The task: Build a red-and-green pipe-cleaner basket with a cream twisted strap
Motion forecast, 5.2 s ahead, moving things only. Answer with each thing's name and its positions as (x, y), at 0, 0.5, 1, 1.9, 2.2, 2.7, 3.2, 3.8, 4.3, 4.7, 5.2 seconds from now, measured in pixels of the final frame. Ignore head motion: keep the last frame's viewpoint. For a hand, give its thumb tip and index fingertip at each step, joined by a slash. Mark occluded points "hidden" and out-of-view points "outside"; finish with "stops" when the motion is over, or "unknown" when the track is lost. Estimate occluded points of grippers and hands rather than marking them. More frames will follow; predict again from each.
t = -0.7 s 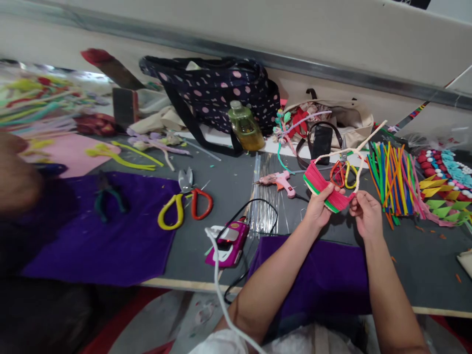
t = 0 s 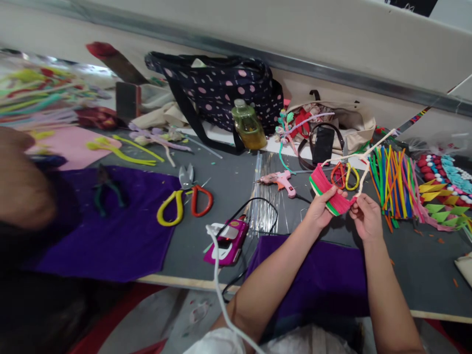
red-and-green pipe-cleaner basket with cream strap: (331, 192) (335, 195) (328, 188) (335, 207) (342, 190) (335, 181) (326, 179) (321, 180) (322, 180) (327, 183) (329, 186)
left hand: (337, 187)/(336, 189) (341, 190)/(341, 194) (338, 189)/(337, 189) (336, 194)/(346, 207) (318, 175)/(339, 187) (338, 191)/(336, 186) (332, 188)/(331, 186) (324, 186)/(324, 183) (324, 184)/(321, 176) (329, 187)/(324, 187) (331, 189)/(328, 191)
right hand: (357, 198)/(356, 201) (355, 202)/(355, 206) (381, 193)/(380, 192) (358, 183)/(355, 186) (370, 183)/(370, 185) (363, 189)/(363, 190) (363, 195)/(361, 194) (359, 200)/(359, 202) (360, 201)/(360, 204) (365, 198)/(364, 199) (364, 196)/(364, 199)

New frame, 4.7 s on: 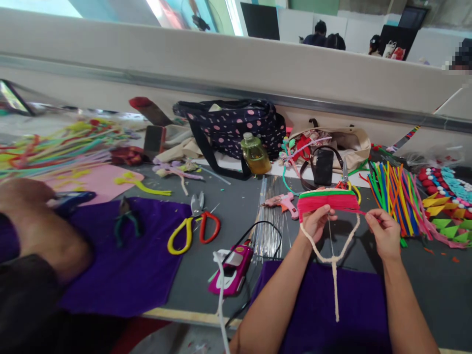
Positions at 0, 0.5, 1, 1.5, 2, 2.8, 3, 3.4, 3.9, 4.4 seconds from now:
red-and-green pipe-cleaner basket with cream strap: (329, 203) (331, 205) (332, 205) (332, 204) (338, 206) (348, 210) (348, 212) (345, 215) (340, 222) (336, 220)
left hand: (330, 207)/(326, 207) (332, 209)/(330, 211) (336, 208)/(333, 207) (335, 208)/(334, 208) (339, 215)/(338, 212) (340, 219)/(335, 203) (343, 222)/(338, 207) (346, 225)/(342, 212) (348, 225)/(351, 222) (343, 224)/(345, 222)
right hand: (367, 216)/(366, 217) (366, 214)/(367, 216) (364, 212)/(363, 212) (366, 213)/(368, 216) (371, 212)/(373, 214) (376, 212)/(380, 214) (374, 212)/(378, 214) (365, 213)/(371, 214) (354, 218)/(360, 219) (355, 225)/(355, 218)

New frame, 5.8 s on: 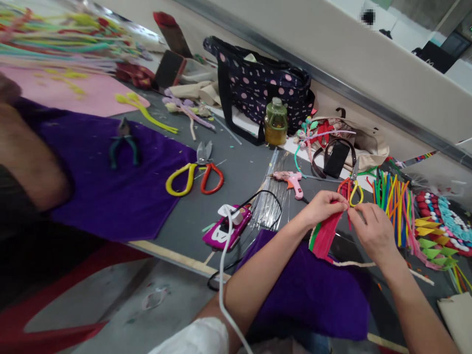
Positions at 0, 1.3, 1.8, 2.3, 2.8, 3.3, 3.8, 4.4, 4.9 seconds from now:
right hand: (355, 216)/(348, 210) (355, 220)/(349, 212) (355, 218)/(348, 211) (351, 217)/(350, 219) (352, 218)/(349, 217) (356, 212)/(357, 213) (356, 219)/(351, 212) (351, 219)/(353, 221) (352, 220)/(351, 216)

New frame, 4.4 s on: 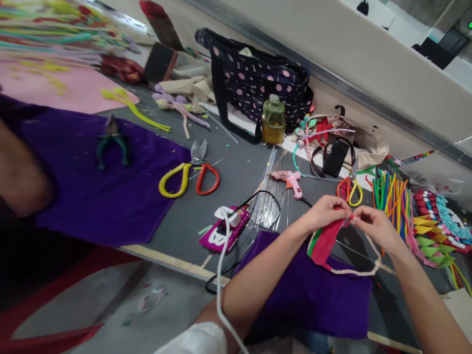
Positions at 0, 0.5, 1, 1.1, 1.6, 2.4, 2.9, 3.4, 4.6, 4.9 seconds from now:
right hand: (352, 220)/(353, 222) (353, 220)/(351, 216) (355, 218)/(354, 222) (354, 215)/(354, 223) (359, 224)/(354, 216) (362, 227)/(352, 220) (358, 224)/(353, 217) (357, 219)/(357, 224) (357, 221)/(355, 221) (357, 223)/(356, 226)

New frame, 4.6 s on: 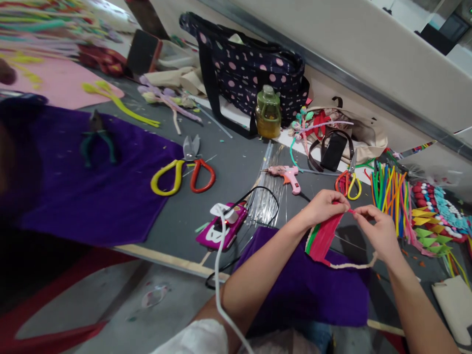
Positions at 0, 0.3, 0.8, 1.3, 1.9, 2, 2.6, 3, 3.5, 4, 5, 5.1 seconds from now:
red-and-green pipe-cleaner basket with cream strap: (324, 237) (323, 238) (324, 238) (324, 238) (325, 236) (324, 235) (323, 236) (324, 237) (323, 238) (344, 203) (353, 194) (353, 195)
left hand: (349, 209)/(350, 211) (350, 209)/(350, 213) (349, 209)/(350, 212) (352, 210)/(352, 213) (350, 208)/(350, 210) (349, 208)/(350, 210) (351, 209)/(350, 210) (349, 209)/(349, 210) (352, 210)/(351, 212) (349, 201)/(349, 198) (339, 194)/(335, 185) (341, 196)/(337, 187)
right hand: (356, 214)/(354, 215) (355, 216)/(354, 220) (355, 220)/(351, 213) (357, 211)/(356, 217) (358, 216)/(356, 213) (357, 214)/(356, 215) (355, 216)/(356, 217) (357, 219)/(355, 214) (356, 216)/(359, 222) (374, 199)/(372, 198) (372, 204)/(371, 203) (372, 205)/(371, 203)

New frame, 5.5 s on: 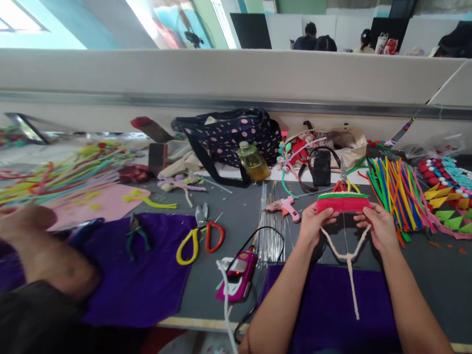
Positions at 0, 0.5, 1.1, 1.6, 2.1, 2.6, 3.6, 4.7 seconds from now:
red-and-green pipe-cleaner basket with cream strap: (343, 204) (343, 201) (346, 200) (344, 196) (340, 202) (337, 205) (337, 213) (331, 214)
left hand: (335, 209)/(331, 206) (330, 204)/(332, 203) (331, 207)/(335, 204) (327, 207)/(329, 209) (317, 216)/(319, 211) (315, 222)/(318, 216) (326, 223)/(326, 217) (319, 219)/(321, 212)
right hand: (363, 208)/(365, 206) (369, 210)/(374, 204) (348, 207)/(349, 211) (345, 204)/(348, 212) (341, 208)/(343, 213) (343, 209)/(345, 211) (342, 203)/(347, 204) (331, 219)/(333, 215)

